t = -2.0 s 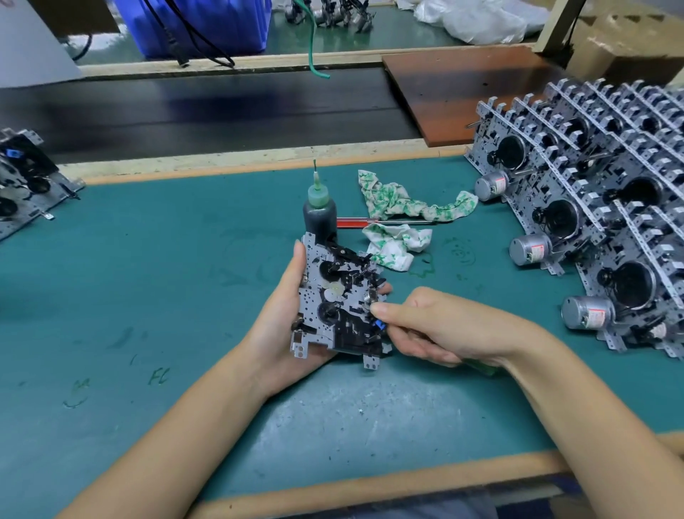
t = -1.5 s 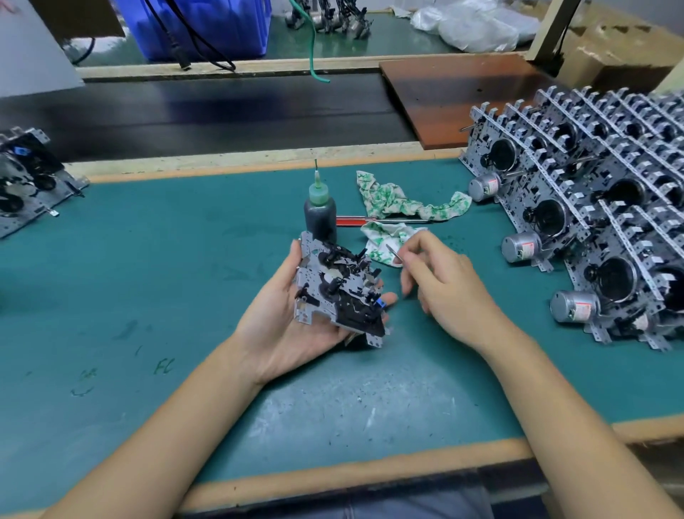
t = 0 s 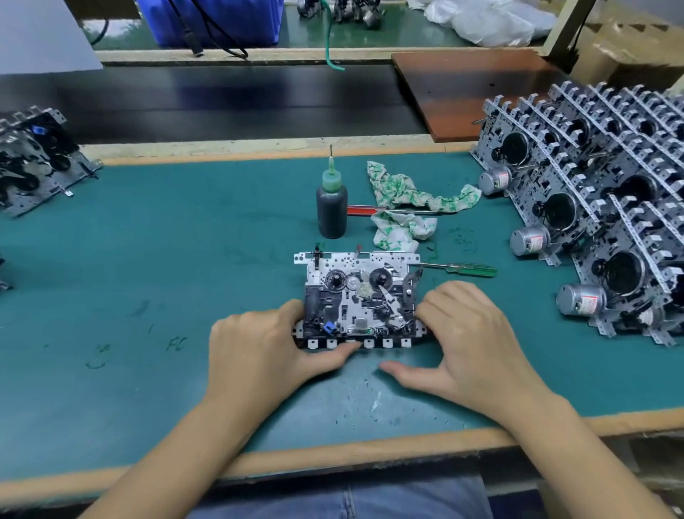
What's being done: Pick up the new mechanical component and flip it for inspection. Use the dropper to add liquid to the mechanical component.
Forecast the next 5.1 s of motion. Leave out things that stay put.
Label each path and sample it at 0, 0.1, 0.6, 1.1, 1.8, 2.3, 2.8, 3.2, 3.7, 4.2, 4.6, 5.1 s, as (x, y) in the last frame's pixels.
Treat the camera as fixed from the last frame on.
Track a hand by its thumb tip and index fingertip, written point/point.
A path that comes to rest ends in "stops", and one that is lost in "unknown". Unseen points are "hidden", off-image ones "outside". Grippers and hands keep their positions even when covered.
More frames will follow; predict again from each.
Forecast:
metal cassette mechanism: (359, 299) (360, 298) (359, 300) (363, 304) (364, 312) (364, 313) (365, 311) (363, 311) (365, 313) (357, 314) (356, 314) (350, 321)
left hand: (356, 344)/(291, 345) (360, 359)/(290, 338) (358, 369)/(288, 339) (357, 356)/(292, 354) (349, 379)/(300, 364) (341, 366)/(285, 359) (352, 371)/(289, 363) (363, 377)/(289, 360) (365, 380)/(292, 360) (349, 363)/(281, 365) (352, 362)/(272, 358) (298, 270)/(248, 339)
right hand: (379, 348)/(429, 334) (382, 336)/(430, 333) (383, 338)/(428, 334) (385, 343)/(433, 336) (388, 351)/(437, 340) (388, 357)/(436, 345) (392, 351)/(438, 347) (385, 346)/(436, 345) (390, 349)/(439, 347) (383, 362)/(433, 354) (382, 353)/(430, 354) (398, 286)/(422, 365)

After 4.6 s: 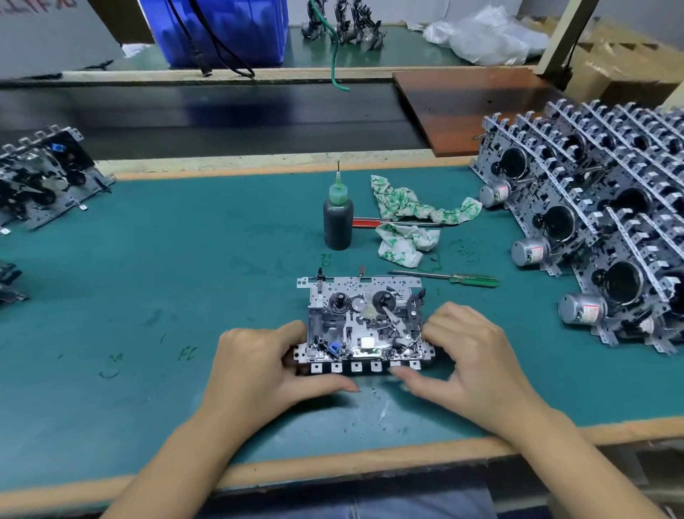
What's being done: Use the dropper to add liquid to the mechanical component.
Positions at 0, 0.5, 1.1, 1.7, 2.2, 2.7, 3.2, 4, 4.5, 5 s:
metal cassette mechanism: (363, 323) (358, 330) (370, 333) (370, 335) (371, 334) (371, 333) (371, 333) (370, 334) (355, 330) (469, 203)
left hand: (362, 369)/(282, 367) (310, 280)/(259, 348) (381, 312)/(386, 309) (380, 308)/(385, 310) (377, 307)/(381, 313) (377, 307)/(381, 313) (379, 307)/(384, 311) (380, 305)/(383, 310) (335, 292)/(351, 273) (451, 191)/(451, 132)
right hand: (389, 361)/(436, 362) (405, 296)/(429, 373) (375, 351)/(376, 309) (371, 354)/(373, 305) (398, 351)/(401, 316) (387, 355)/(394, 313) (373, 353)/(376, 314) (398, 357)/(406, 332) (343, 315)/(393, 305) (466, 153)/(519, 185)

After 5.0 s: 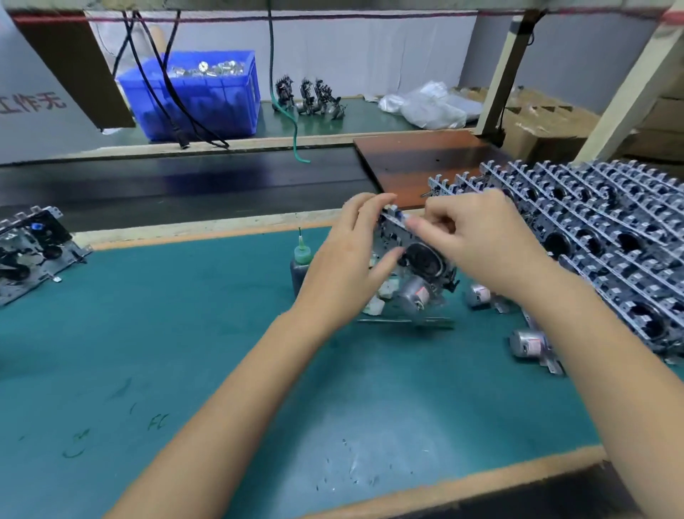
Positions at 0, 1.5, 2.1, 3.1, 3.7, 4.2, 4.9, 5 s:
metal cassette mechanism: (415, 257) (430, 219) (428, 211) (428, 222) stops
metal cassette mechanism: hidden hidden hidden hidden outside (270, 297) (353, 383) (348, 376)
left hand: (398, 248)/(392, 199) (376, 259)/(379, 251) (418, 250)/(421, 245) outside outside (259, 305)/(278, 301) (350, 457)/(352, 348) (344, 446)/(332, 320)
right hand: (403, 218)/(448, 243) (435, 184)/(443, 202) (433, 189)/(442, 195) (38, 330)/(36, 307) outside (255, 357)/(262, 343) (386, 342)/(378, 333) (383, 345)/(376, 336)

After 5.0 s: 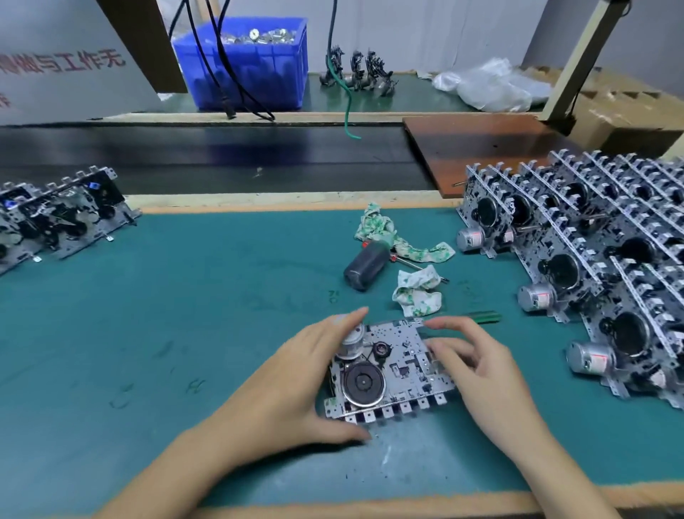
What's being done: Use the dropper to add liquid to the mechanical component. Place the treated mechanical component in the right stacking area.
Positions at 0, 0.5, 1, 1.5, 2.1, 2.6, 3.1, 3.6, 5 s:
metal cassette mechanism: (387, 369) (379, 361) (382, 365) (381, 365) (379, 365) (385, 366) (388, 363) (376, 368) (320, 356)
dark dropper bottle with green cap: (369, 264) (369, 264) (369, 264) (370, 265) (407, 245) (522, 274) (521, 279) (511, 281) (506, 286)
left hand: (379, 441)/(377, 309) (363, 426)/(364, 296) (368, 433)/(360, 296) (368, 433)/(358, 295) (366, 428)/(359, 294) (393, 347)/(366, 284) (425, 410)/(411, 313) (397, 347)/(377, 272) (257, 325)/(260, 362)
right hand: (425, 341)/(420, 330) (425, 331)/(419, 332) (426, 333)/(419, 331) (415, 266)/(388, 241) (388, 256)/(393, 222) (553, 249)/(521, 260) (546, 253)/(507, 268) (534, 255)/(501, 269) (540, 259)/(496, 273)

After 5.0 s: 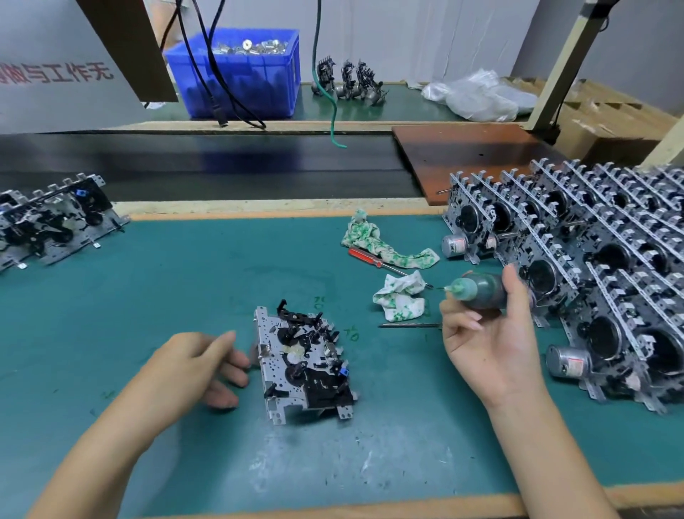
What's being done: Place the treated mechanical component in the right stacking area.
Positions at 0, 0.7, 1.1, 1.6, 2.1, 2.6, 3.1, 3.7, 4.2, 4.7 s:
metal cassette mechanism: (303, 362) (306, 353) (332, 319) (329, 326) (328, 328) (328, 327) (300, 300) (288, 296) (315, 313) (317, 334)
green-handled screwdriver: (422, 325) (422, 325) (422, 325) (422, 325) (422, 325) (422, 325) (422, 325) (422, 325) (428, 319) (426, 305)
dark dropper bottle with green cap: (481, 291) (432, 307) (426, 257) (420, 276) (420, 277) (422, 275) (382, 264) (330, 246) (326, 255) (326, 255)
left hand: (240, 331)/(243, 367) (288, 342)/(314, 336) (316, 299)/(367, 292) (305, 274)/(362, 296) (305, 277)/(360, 297) (304, 277)/(360, 297) (264, 253)/(333, 270) (254, 253)/(318, 258) (282, 260)/(352, 283) (284, 282)/(351, 308)
right hand: (512, 264)/(473, 279) (442, 278)/(418, 296) (442, 232)/(419, 247) (433, 251)/(422, 277) (428, 254)/(423, 274) (432, 250)/(421, 276) (361, 275)/(393, 252) (333, 264)/(330, 237) (401, 326)/(405, 309) (406, 294)/(408, 303)

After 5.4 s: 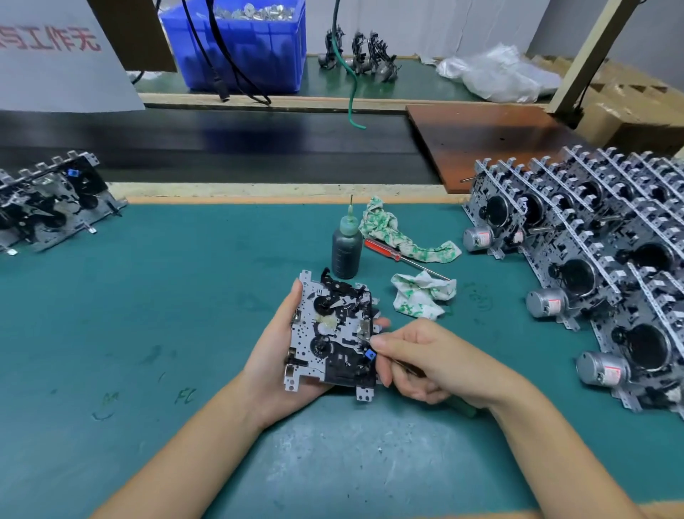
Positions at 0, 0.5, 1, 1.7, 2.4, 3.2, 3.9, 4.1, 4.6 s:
metal cassette mechanism: (332, 334) (338, 337) (342, 337) (344, 335) (342, 334) (340, 346) (341, 348) (339, 347) (342, 351)
green-handled screwdriver: (430, 383) (436, 397) (448, 392) (451, 377) (452, 382) (445, 409) (454, 406) (450, 384) (439, 356)
left hand: (309, 280)/(370, 306) (312, 282)/(368, 305) (316, 279)/(371, 307) (287, 272)/(379, 310) (279, 274)/(374, 312) (305, 292)/(371, 317) (306, 294)/(373, 316) (298, 290)/(375, 315) (309, 292)/(376, 313)
right hand: (367, 335)/(385, 382) (367, 342)/(406, 393) (366, 339)/(423, 379) (399, 314)/(402, 345) (398, 319)/(410, 358) (366, 347)/(414, 404) (371, 349)/(427, 409) (389, 329)/(396, 363) (374, 369)/(372, 351)

